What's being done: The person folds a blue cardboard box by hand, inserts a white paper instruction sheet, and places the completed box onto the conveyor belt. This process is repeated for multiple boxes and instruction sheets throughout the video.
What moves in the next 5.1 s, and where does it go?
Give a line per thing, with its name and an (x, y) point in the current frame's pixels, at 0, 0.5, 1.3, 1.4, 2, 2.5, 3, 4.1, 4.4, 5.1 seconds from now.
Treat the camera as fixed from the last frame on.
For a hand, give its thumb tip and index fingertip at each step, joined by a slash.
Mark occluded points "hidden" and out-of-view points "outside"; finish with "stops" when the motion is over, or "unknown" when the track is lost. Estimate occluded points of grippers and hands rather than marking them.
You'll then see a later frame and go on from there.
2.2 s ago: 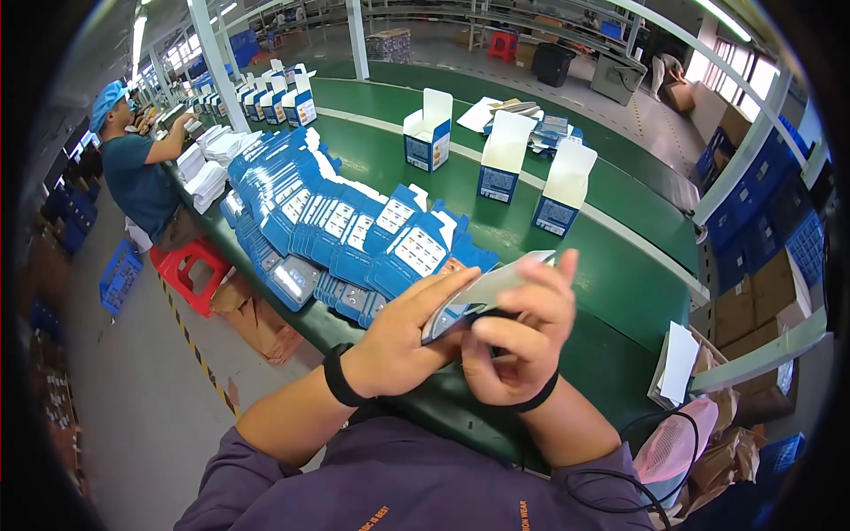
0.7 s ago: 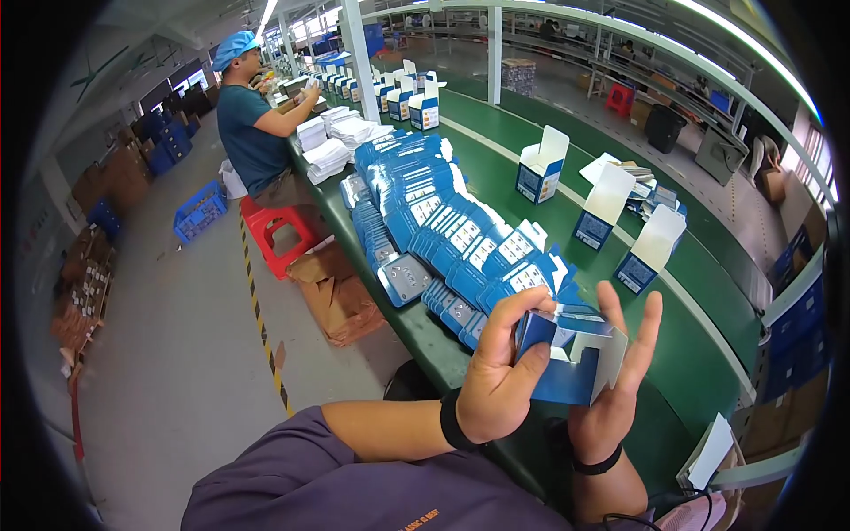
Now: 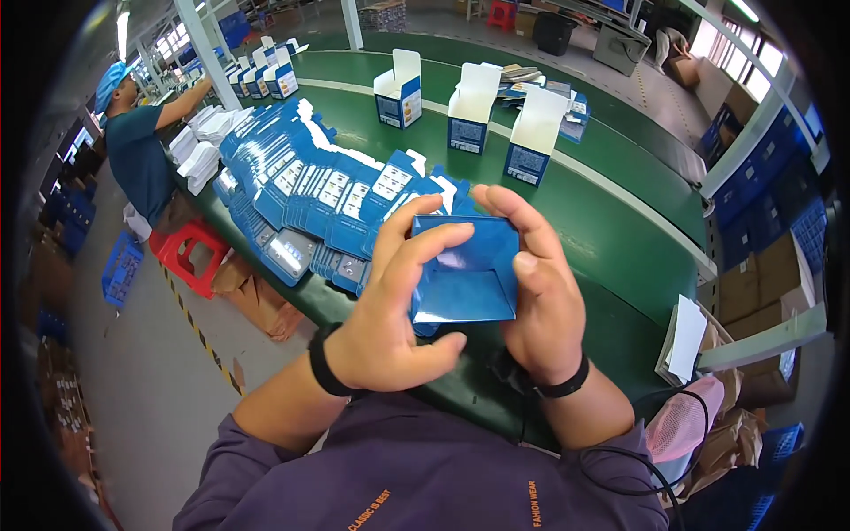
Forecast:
blue cardboard box: (462, 271) (557, 189) (520, 139) stops
blue cardboard box: hidden (440, 254) (440, 254) (450, 249) (519, 264) (514, 285) (536, 298) (502, 288) (485, 308) (588, 171)
left hand: (458, 301)/(450, 231) (404, 268)/(406, 237) (432, 307)/(418, 237) (434, 305)/(420, 231) (445, 301)/(424, 223) (465, 351)/(395, 222) (469, 337)/(423, 231) (493, 313)/(497, 229) (482, 323)/(466, 227) (472, 295)/(470, 232)
right hand: (495, 267)/(503, 193) (581, 204)/(582, 190) (474, 250)/(483, 210) (478, 242)/(493, 208) (472, 303)/(539, 194) (475, 338)/(507, 210) (491, 294)/(513, 215) (513, 284)/(517, 214) (541, 284)/(533, 207) (596, 183)/(599, 188)

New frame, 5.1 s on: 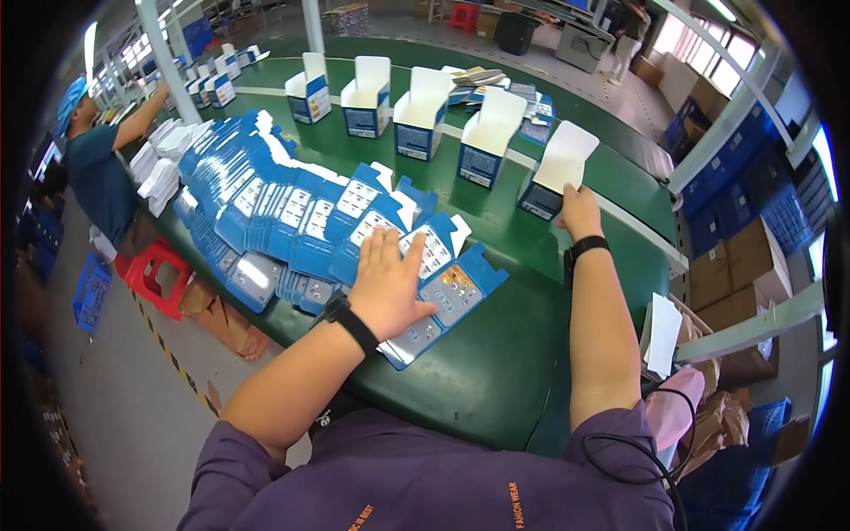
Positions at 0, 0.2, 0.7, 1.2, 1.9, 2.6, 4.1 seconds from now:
blue cardboard box: (555, 173) (559, 173) (475, 135) stops
blue cardboard box: (441, 289) (441, 289) (467, 234) (463, 275) (466, 326) (430, 303) (545, 171)
left hand: (430, 303)/(426, 237) (434, 271)/(434, 222) (441, 268)/(406, 208) (451, 355)/(424, 230) (419, 339)/(402, 263) (420, 338)/(393, 230) (449, 309)/(392, 219)
right hand: (564, 184)/(568, 189) (569, 199)/(579, 190) (536, 216)/(550, 200) (509, 357)/(539, 214) (534, 340)/(521, 231) (504, 294)/(494, 215) (482, 252)/(508, 237)

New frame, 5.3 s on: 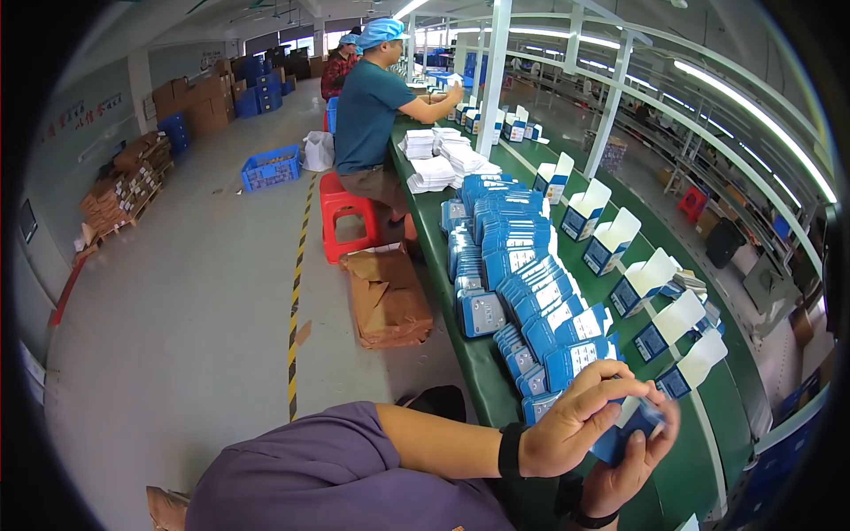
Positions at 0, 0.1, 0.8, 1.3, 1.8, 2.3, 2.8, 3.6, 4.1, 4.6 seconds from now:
blue cardboard box: (627, 425) (624, 420) (690, 403) (706, 397) (701, 362) stops
blue cardboard box: hidden hidden hidden (584, 398) (584, 398) (587, 392) (632, 415) (630, 422) stops
left hand: (606, 423)/(635, 387) (606, 426)/(629, 407) (596, 427)/(626, 363) (576, 410)/(590, 363) (545, 412)/(577, 362) (560, 400)/(593, 356) (571, 457)/(618, 396) (619, 420)/(624, 355) (606, 425)/(615, 351) (613, 433)/(624, 353)
right hand: (648, 439)/(667, 402) (637, 439)/(639, 425) (629, 421)/(660, 377) (698, 418)/(700, 417) (643, 395)/(656, 385) (605, 390)/(631, 377) (604, 447)/(668, 436) (624, 461)/(673, 398) (672, 448)/(689, 389) (652, 439)/(696, 394)

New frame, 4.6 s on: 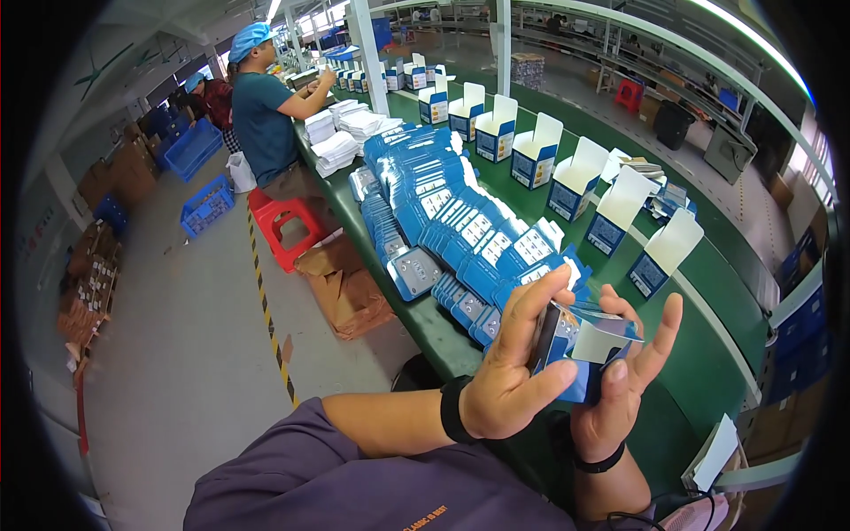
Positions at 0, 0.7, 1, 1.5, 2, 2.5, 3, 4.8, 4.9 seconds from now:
blue cardboard box: (582, 352) (578, 359) (584, 340) (580, 356) (581, 344) (564, 334) (681, 284) (657, 254) (657, 254)
blue cardboard box: hidden hidden hidden hidden hidden hidden (560, 333) (625, 357) (623, 356)
left hand: (567, 370)/(553, 270) (565, 355)/(582, 346) (552, 387)/(592, 290) (552, 393)/(585, 294) (569, 349)/(562, 273) (530, 296)/(542, 265) (526, 370)/(545, 314) (592, 387)/(598, 297) (595, 383)/(597, 295)
right hand: (621, 366)/(669, 291) (587, 365)/(593, 371) (607, 345)/(612, 291) (629, 349)/(612, 284) (542, 408)/(613, 284) (596, 364)/(617, 291) (685, 298)/(690, 291) (620, 408)/(660, 318) (621, 407)/(659, 315)

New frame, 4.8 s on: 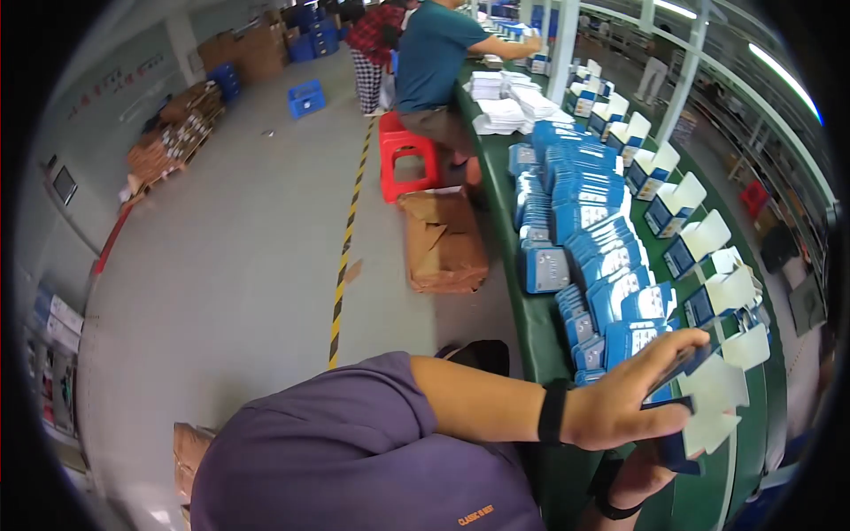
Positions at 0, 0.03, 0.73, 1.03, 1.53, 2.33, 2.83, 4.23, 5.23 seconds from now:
blue cardboard box: (691, 409) (689, 407) (672, 420) (687, 418) (700, 411) (768, 389) stops
blue cardboard box: hidden hidden hidden hidden hidden (623, 383) (623, 385) (675, 439) (662, 433)
left hand: (667, 420)/(699, 348) (669, 418)/(698, 346) (651, 416)/(687, 391) (659, 418)/(685, 409) (660, 329)/(665, 331) (589, 397)/(633, 351) (591, 403)/(633, 350) (649, 441)/(681, 374) (646, 436)/(670, 421)
right hand: (674, 448)/(722, 391) (677, 447)/(723, 388) (687, 437)/(703, 404) (672, 433)/(687, 423) (673, 422)/(695, 382) (649, 391)/(667, 385) (631, 396)/(665, 378) (666, 464)/(716, 409) (656, 438)/(686, 423)

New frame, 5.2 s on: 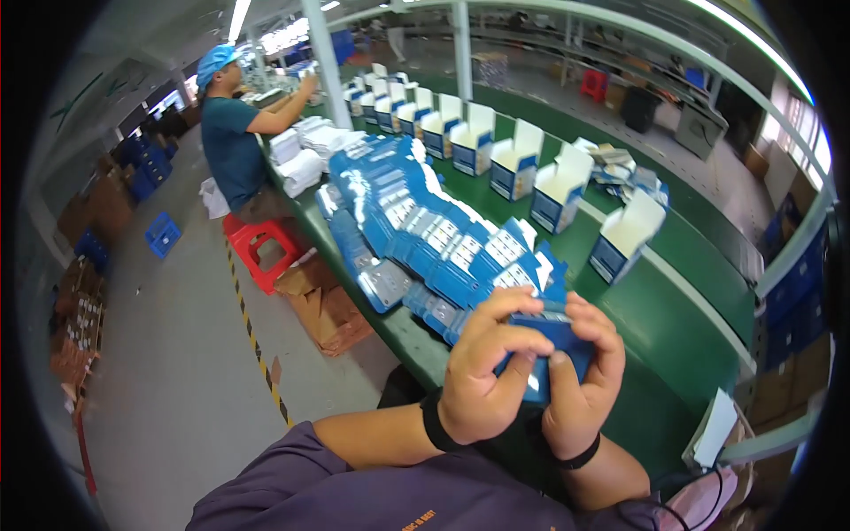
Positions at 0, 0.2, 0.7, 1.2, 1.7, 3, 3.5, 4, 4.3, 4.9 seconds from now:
blue cardboard box: (542, 352) (560, 333) (653, 260) (646, 245) stops
blue cardboard box: hidden hidden (529, 319) (529, 319) (542, 303) (545, 340) (543, 340) (551, 344) (559, 344) (552, 340)
left hand: (537, 360)/(544, 336) (531, 373)/(551, 305) (504, 310)/(498, 276) (506, 349)/(513, 292) (540, 341)/(520, 268) (518, 347)/(534, 310) (532, 351)/(547, 311) (537, 364)/(554, 305) (537, 348)/(564, 308) (546, 397)/(523, 274)
right hand: (554, 354)/(568, 325) (565, 338)/(587, 275) (660, 288)/(661, 269) (615, 281)/(630, 266) (567, 302)/(594, 292) (576, 358)/(582, 316) (554, 343)/(567, 322) (559, 356)/(582, 318) (559, 353)/(589, 306) (578, 370)/(594, 276)

